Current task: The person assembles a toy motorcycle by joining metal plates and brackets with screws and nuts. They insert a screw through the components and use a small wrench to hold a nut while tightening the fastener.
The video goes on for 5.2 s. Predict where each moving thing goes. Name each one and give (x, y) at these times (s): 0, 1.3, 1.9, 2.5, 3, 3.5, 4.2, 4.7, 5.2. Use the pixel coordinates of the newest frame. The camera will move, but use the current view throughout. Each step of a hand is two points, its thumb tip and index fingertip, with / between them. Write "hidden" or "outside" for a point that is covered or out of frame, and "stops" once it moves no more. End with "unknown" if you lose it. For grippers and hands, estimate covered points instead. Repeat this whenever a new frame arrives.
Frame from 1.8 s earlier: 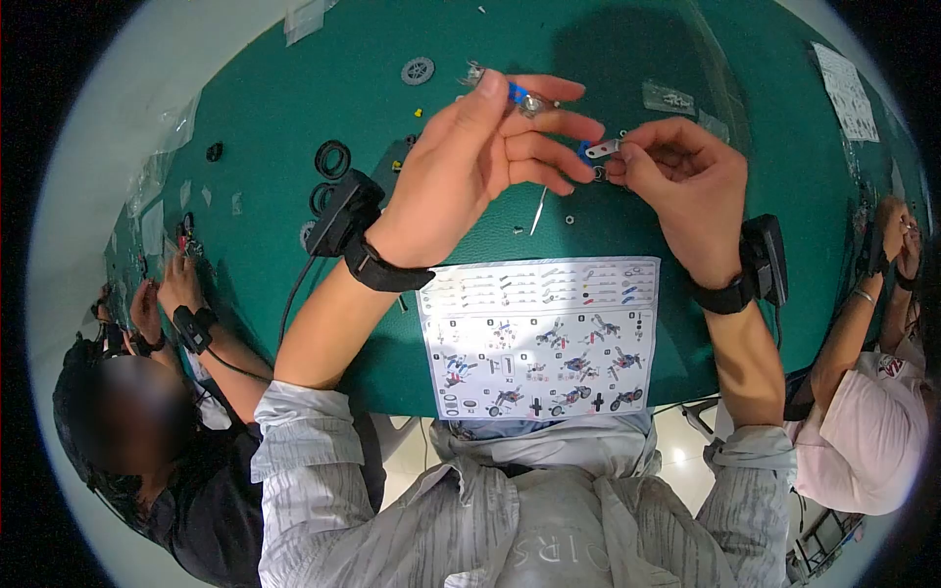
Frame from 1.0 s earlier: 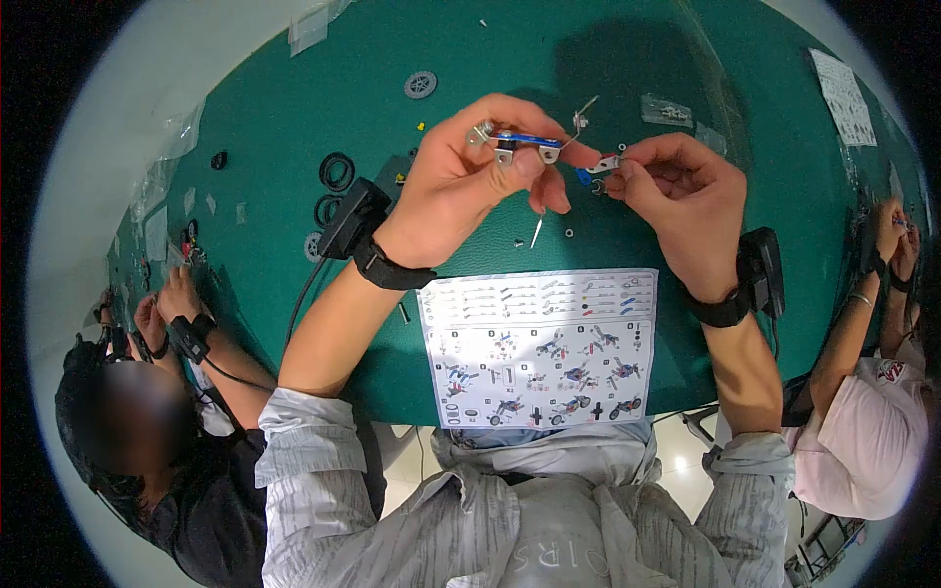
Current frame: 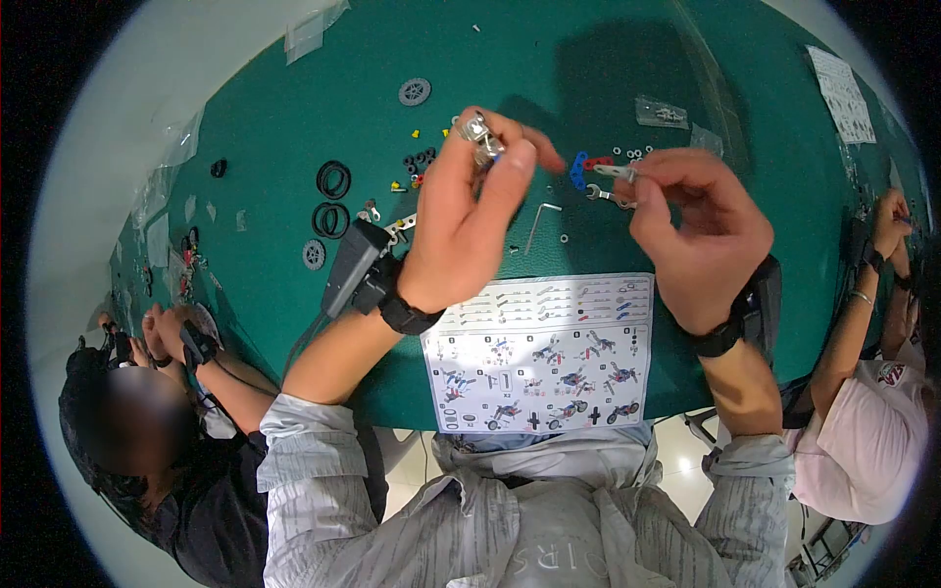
blue and silver metal bracket assembly: (481, 140) (570, 177) (578, 222) (599, 227) (600, 248) (602, 253) (593, 244) (572, 212) (577, 211)
short silver perforated plate: (615, 172) (596, 183) (606, 194) (608, 191) (603, 217) (605, 222) (604, 217) (605, 199) (603, 200)
left hand: (539, 161)/(530, 160) (553, 199)/(551, 168) (549, 211)/(554, 195) (562, 231)/(584, 205) (562, 249)/(580, 229) (565, 253)/(585, 233) (569, 246)/(577, 223) (570, 240)/(570, 205) (570, 237)/(577, 203)
right hand: (626, 192)/(641, 170) (613, 196)/(625, 182) (622, 212)/(635, 195) (626, 208)/(639, 187) (615, 228)/(627, 212) (618, 232)/(628, 218) (617, 226)/(624, 202) (619, 209)/(626, 189) (620, 214)/(627, 195)

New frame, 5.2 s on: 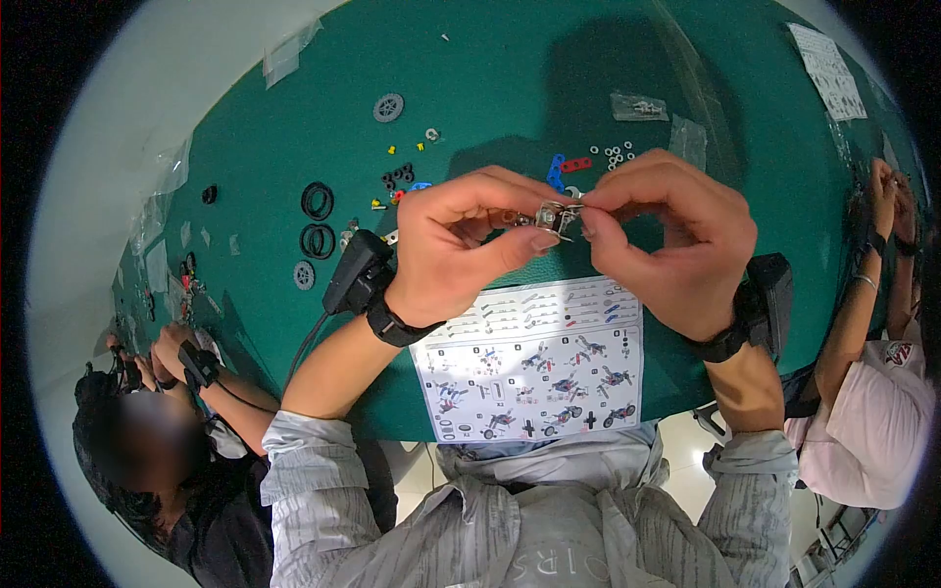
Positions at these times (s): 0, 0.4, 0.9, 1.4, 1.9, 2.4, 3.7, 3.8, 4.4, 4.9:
blue and silver metal bracket assembly: (548, 219) (551, 220) (556, 224) (560, 236) (549, 226) (554, 199) (524, 177) (528, 180) (546, 194) (545, 195)
small silver nut: (544, 241) (544, 241) (544, 241) (544, 241) (544, 241) (544, 241) (562, 197) stops
left hand: (543, 246)/(547, 211) (541, 242)/(549, 210) (540, 237)/(547, 216) (534, 241)/(547, 218) (537, 245)/(549, 210) (538, 223)/(544, 201) (505, 180)/(515, 169) (511, 185)/(519, 174) (535, 214)/(531, 195) (536, 223)/(531, 196)
right hand: (592, 218)/(595, 199) (592, 217)/(598, 200) (594, 218)/(596, 199) (594, 219)/(599, 202) (590, 217)/(593, 195) (576, 196)/(581, 183) (562, 241)/(563, 231) (571, 213)/(577, 201) (570, 202)/(574, 192) (570, 202)/(580, 189)

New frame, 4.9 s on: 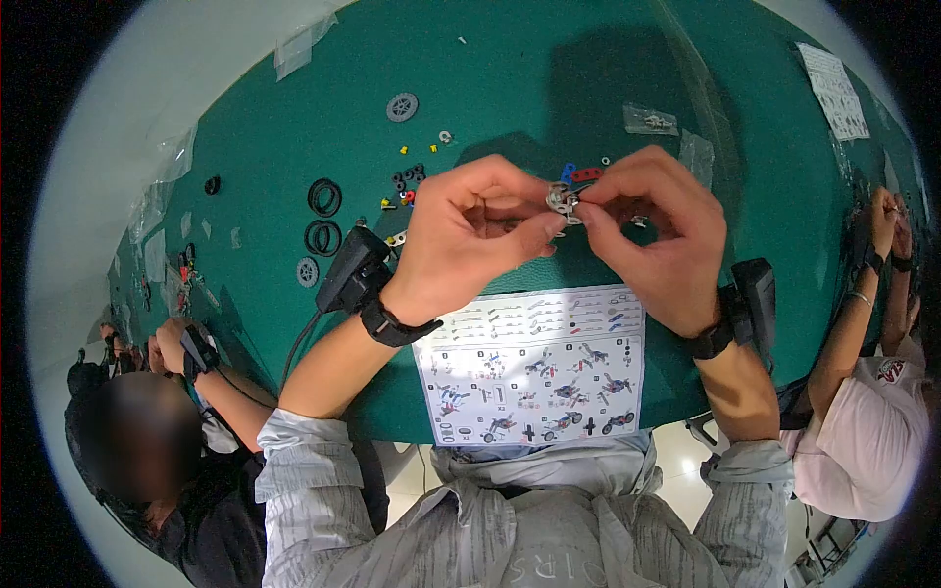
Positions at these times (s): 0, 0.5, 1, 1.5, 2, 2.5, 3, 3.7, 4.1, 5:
blue and silver metal bracket assembly: (560, 203) (566, 247) (574, 260) (579, 255) (572, 250) (574, 248) (567, 245) (566, 254) (572, 256) (574, 280)
left hand: (550, 230)/(547, 204) (544, 257)/(545, 237) (557, 274)/(559, 246) (558, 261)/(564, 235) (547, 246)/(557, 233) (564, 247)/(560, 226) (563, 260)/(559, 229) (567, 264)/(556, 234) (563, 270)/(557, 239) (536, 248)/(555, 244)
right hand: (585, 211)/(596, 199) (593, 238)/(602, 212) (593, 253)/(609, 231) (591, 250)/(606, 218) (596, 252)/(598, 223) (599, 248)/(599, 224) (597, 256)/(598, 235) (594, 266)/(593, 243) (613, 267)/(605, 255) (603, 282)/(618, 288)

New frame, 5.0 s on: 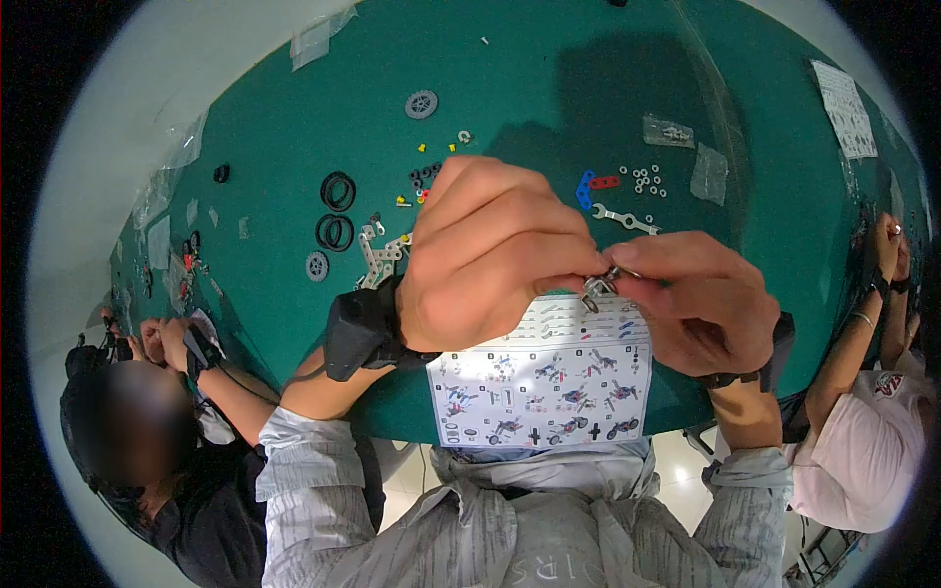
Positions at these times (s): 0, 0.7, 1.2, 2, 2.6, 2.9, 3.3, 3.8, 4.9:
blue and silver metal bracket assembly: (597, 288) (596, 216) (590, 222) (588, 238) (586, 249) (591, 254) (586, 246) (588, 232) (589, 223)
left hand: (560, 254)/(581, 252) (576, 245)/(584, 222) (561, 245)/(581, 224) (574, 241)/(579, 216) (568, 244)/(578, 216) (570, 249)/(581, 223) (565, 245)/(574, 221) (564, 241)/(575, 215) (561, 243)/(578, 224)
right hand: (623, 291)/(640, 298) (605, 237)/(624, 199) (601, 234)/(617, 200) (613, 238)/(610, 212) (613, 244)/(621, 226) (614, 252)/(621, 235) (607, 239)/(616, 220) (608, 232)/(615, 218) (606, 230)/(608, 225)

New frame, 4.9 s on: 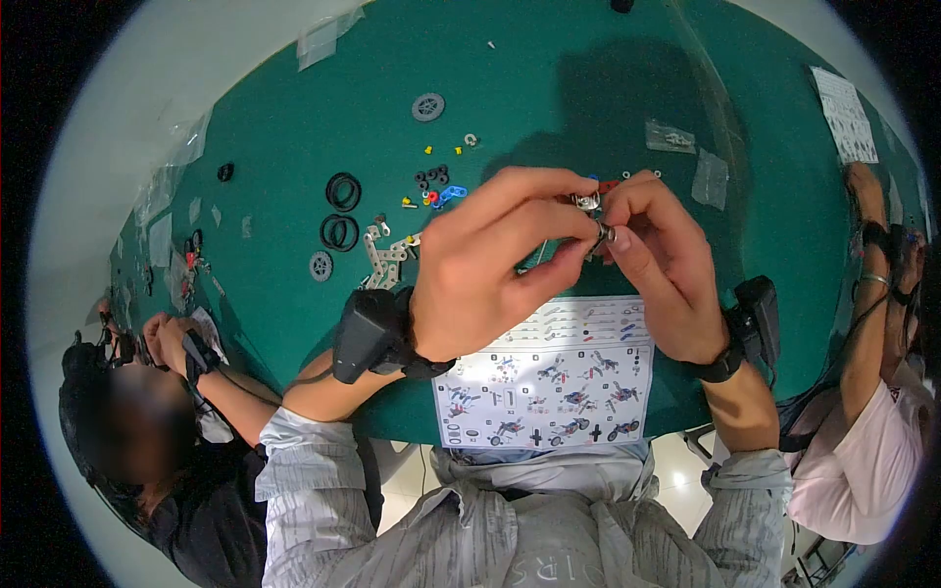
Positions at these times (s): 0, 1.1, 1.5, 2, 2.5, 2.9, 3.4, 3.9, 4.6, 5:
blue and silver metal bracket assembly: (594, 226) (597, 234) (597, 234) (591, 238) (594, 235) (594, 233) (593, 236) (590, 235) (590, 248) (589, 258)

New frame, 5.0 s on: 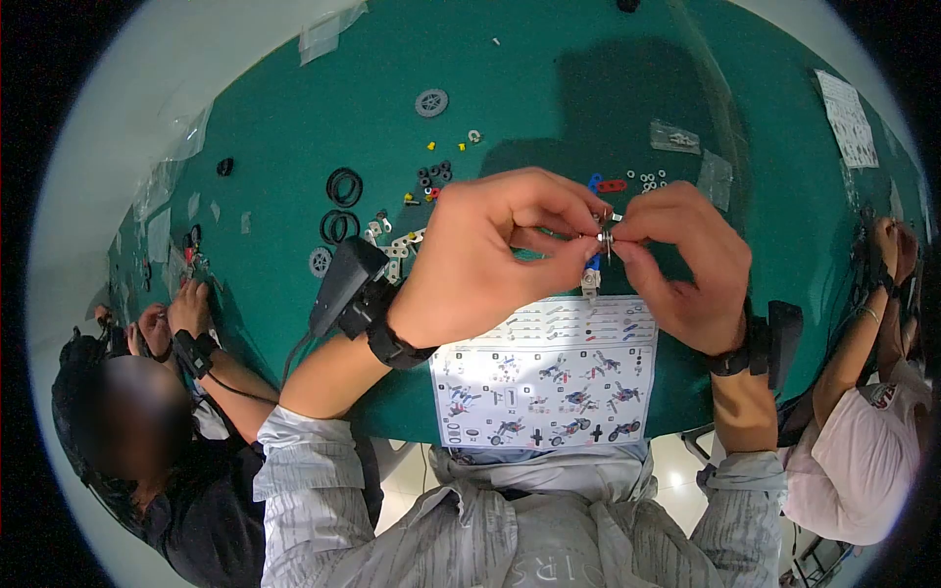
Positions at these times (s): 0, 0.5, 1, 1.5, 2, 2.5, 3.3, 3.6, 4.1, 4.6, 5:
blue and silver metal bracket assembly: (595, 257) (599, 232) (593, 247) (590, 288) (603, 236) (590, 265) (597, 247) (599, 271) (606, 235) (599, 273) (599, 274)
left hand: (579, 251)/(587, 229) (571, 250)/(585, 235) (571, 247)/(584, 225) (582, 275)/(586, 258) (569, 259)/(585, 247) (573, 261)/(582, 242) (572, 256)/(584, 238) (580, 270)/(592, 250) (574, 265)/(591, 251) (581, 269)/(591, 250) (580, 273)/(591, 254)
right hand: (620, 243)/(627, 227) (614, 249)/(623, 231) (623, 247)/(633, 222) (622, 269)/(628, 256) (615, 270)/(625, 243) (620, 267)/(626, 251) (621, 254)/(634, 232) (627, 268)/(633, 261) (618, 274)/(626, 254) (623, 270)/(631, 260) (621, 272)/(632, 261)

